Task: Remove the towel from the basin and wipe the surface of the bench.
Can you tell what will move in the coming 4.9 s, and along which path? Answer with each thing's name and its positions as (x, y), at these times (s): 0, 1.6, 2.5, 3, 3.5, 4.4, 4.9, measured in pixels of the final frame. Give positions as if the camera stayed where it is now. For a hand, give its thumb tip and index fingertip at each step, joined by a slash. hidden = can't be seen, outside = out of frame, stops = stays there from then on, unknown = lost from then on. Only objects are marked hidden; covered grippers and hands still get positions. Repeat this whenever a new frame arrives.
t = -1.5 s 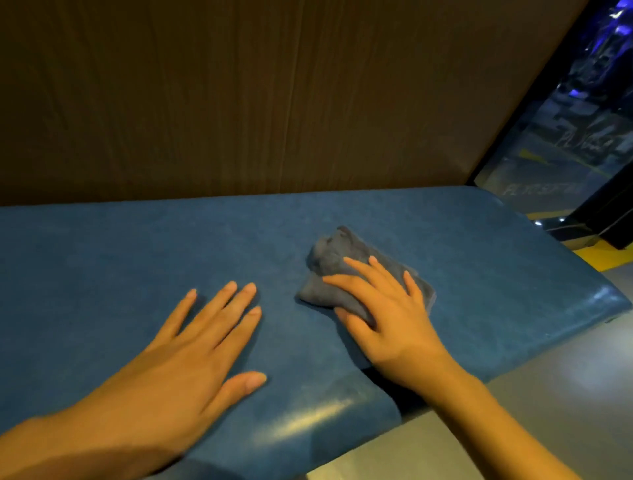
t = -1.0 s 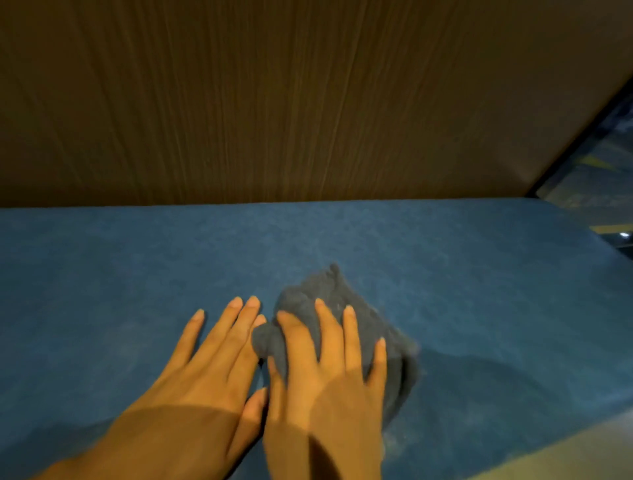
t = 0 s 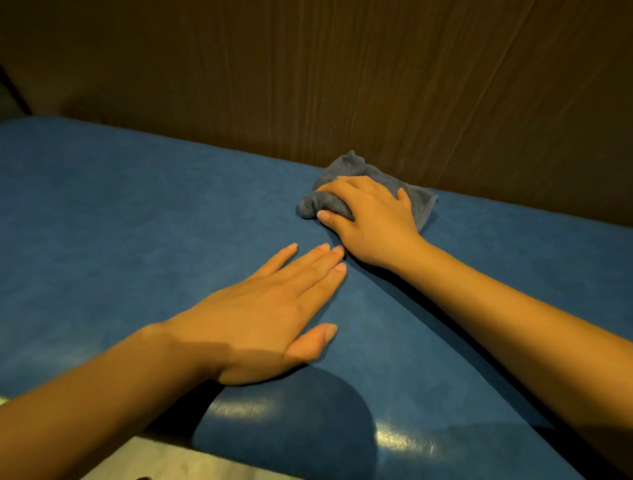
blue-gray towel: (366, 190) (174, 165) outside outside outside (81, 353) (61, 346)
left hand: (336, 325)/(354, 250) (80, 269)/(88, 212) unknown
right hand: (319, 205)/(316, 191) (113, 185)/(128, 164) outside outside outside (54, 478)/(88, 467) unknown

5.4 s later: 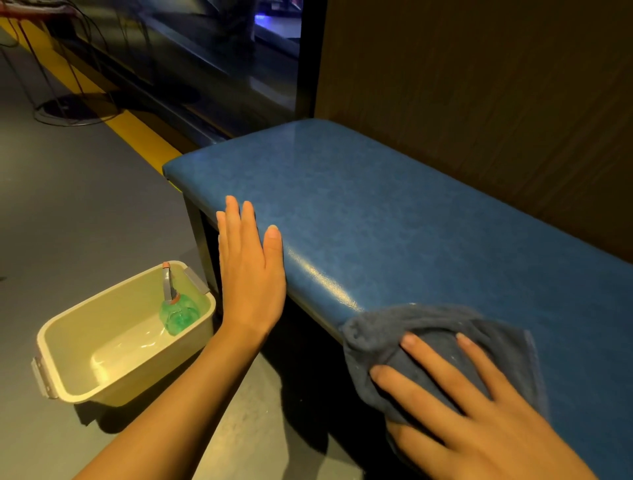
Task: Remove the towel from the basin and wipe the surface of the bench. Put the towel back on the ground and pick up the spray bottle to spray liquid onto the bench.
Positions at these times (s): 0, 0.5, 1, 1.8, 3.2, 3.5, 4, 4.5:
blue-gray towel: (365, 288) (354, 277) (260, 198) (244, 191) (198, 417) (197, 418) (195, 418) (195, 411)

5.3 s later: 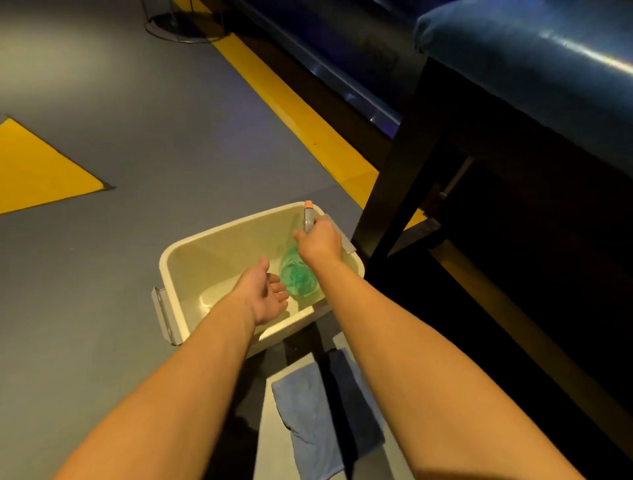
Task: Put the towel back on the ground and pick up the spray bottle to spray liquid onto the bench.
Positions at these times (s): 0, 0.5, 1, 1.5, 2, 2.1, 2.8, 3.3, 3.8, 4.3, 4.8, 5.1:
green spray bottle: (300, 264) (304, 247) hidden hidden hidden hidden hidden hidden hidden hidden hidden hidden
left hand: (268, 260)/(287, 280) (252, 254)/(281, 267) (380, 147)/(444, 154) unknown
right hand: (297, 229)/(308, 226) (319, 190)/(317, 204) unknown

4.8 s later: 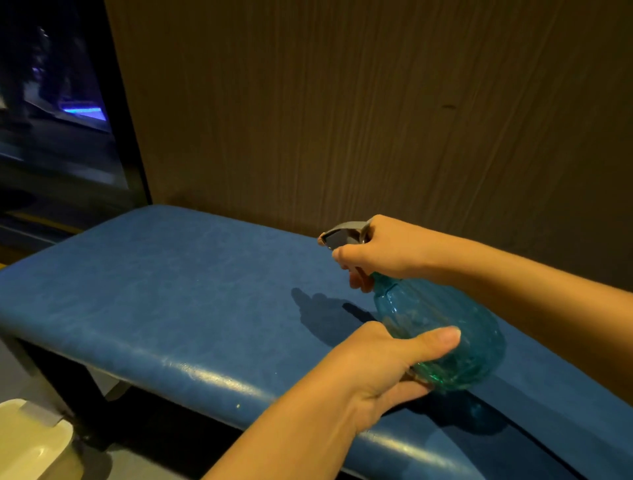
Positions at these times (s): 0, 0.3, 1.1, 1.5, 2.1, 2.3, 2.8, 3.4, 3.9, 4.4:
green spray bottle: (427, 317) (472, 330) (544, 367) (549, 380) (488, 360) (423, 325) (404, 302) (492, 342) (566, 380) (606, 393)
left hand: (455, 335)/(443, 329) (522, 353)/(482, 343) (594, 391)/(542, 377) (594, 403)/(561, 385) (539, 385)/(507, 375) (477, 345)/(473, 334) (436, 319)/(434, 309) (530, 366)/(502, 350) (613, 414)/(569, 390) outside/(625, 410)
right hand: (331, 255)/(344, 275) (357, 271)/(364, 295) (412, 286)/(433, 311) (407, 315)/(420, 337) (364, 320)/(349, 316) (315, 305)/(309, 308) (311, 248)/(316, 257) (388, 269)/(387, 280) (440, 297)/(436, 310) (487, 281)/(481, 293)

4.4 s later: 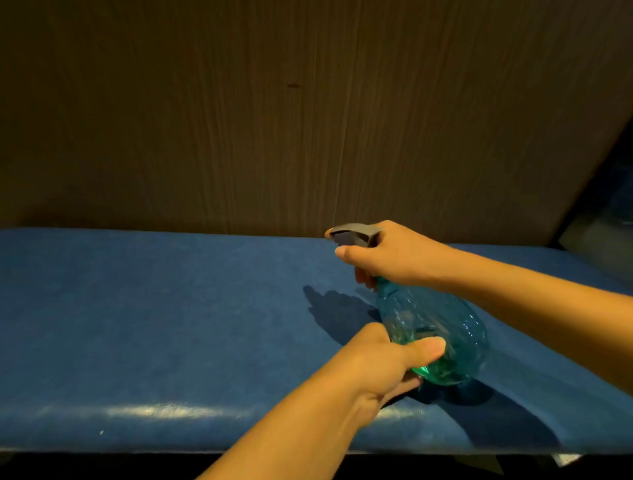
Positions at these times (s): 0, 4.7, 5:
green spray bottle: (420, 319) outside outside
right hand: (331, 248)/(337, 258) (560, 291)/(572, 315) (581, 273)/(588, 297)

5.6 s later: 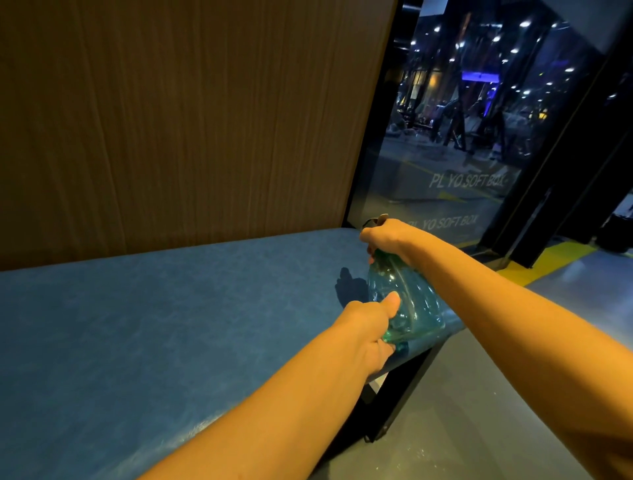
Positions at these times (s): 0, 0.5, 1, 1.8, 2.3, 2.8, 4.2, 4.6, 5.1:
green spray bottle: (401, 292) (410, 302) (428, 337) (432, 377) (417, 445) (362, 410) outside outside hidden
left hand: (401, 295)/(385, 303) (408, 305)/(388, 313) (431, 351)/(403, 347) (436, 401)/(418, 394) outside/(409, 473) (372, 458)/(369, 457) outside outside unknown
right hand: (359, 237)/(366, 249) (377, 244)/(383, 258) (385, 265)/(388, 280) (400, 292)/(402, 308) (379, 338)/(372, 356) (320, 311)/(319, 319) outside unknown

